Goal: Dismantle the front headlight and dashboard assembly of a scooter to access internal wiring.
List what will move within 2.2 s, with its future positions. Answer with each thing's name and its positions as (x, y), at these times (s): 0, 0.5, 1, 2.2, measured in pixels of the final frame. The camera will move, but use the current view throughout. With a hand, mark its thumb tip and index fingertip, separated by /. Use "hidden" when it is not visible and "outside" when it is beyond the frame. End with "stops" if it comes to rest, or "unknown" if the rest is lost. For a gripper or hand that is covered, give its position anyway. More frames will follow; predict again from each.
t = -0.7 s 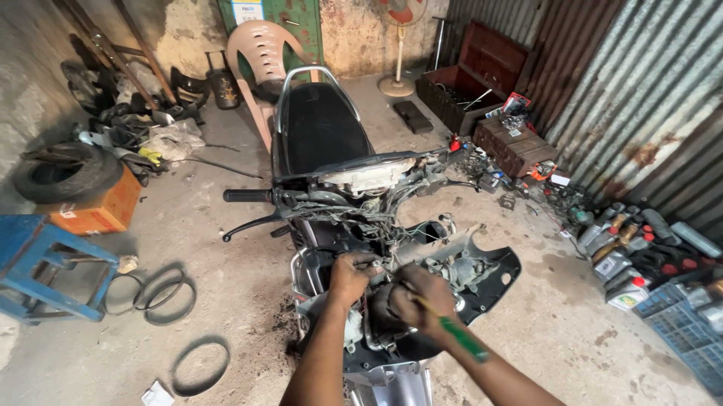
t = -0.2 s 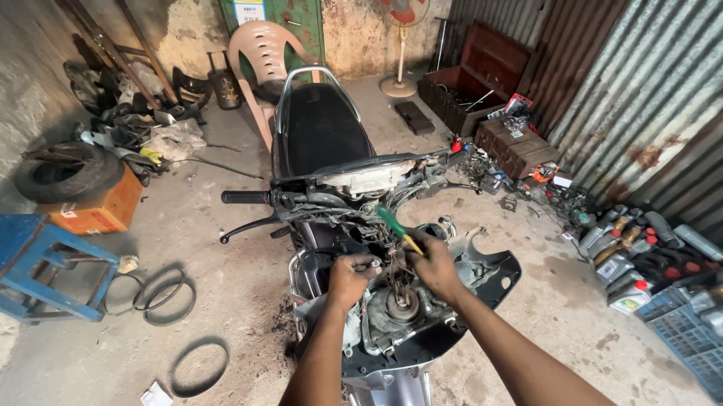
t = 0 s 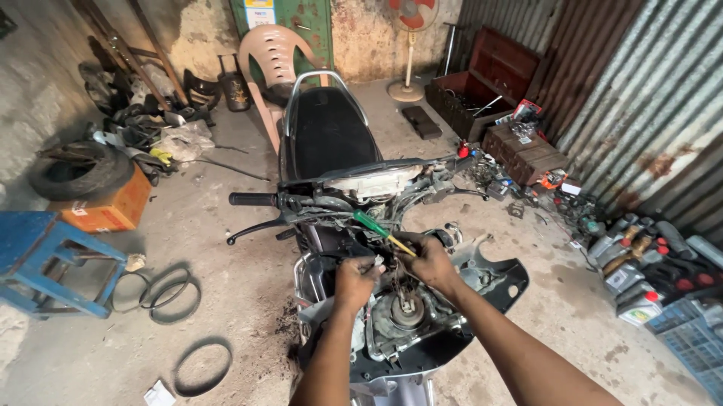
green-handled screwdriver: (391, 239) (428, 224) (429, 223) (377, 250)
right hand: (399, 256)/(394, 236) (414, 236)/(402, 242) (410, 239)/(401, 245) (389, 266)/(389, 246)

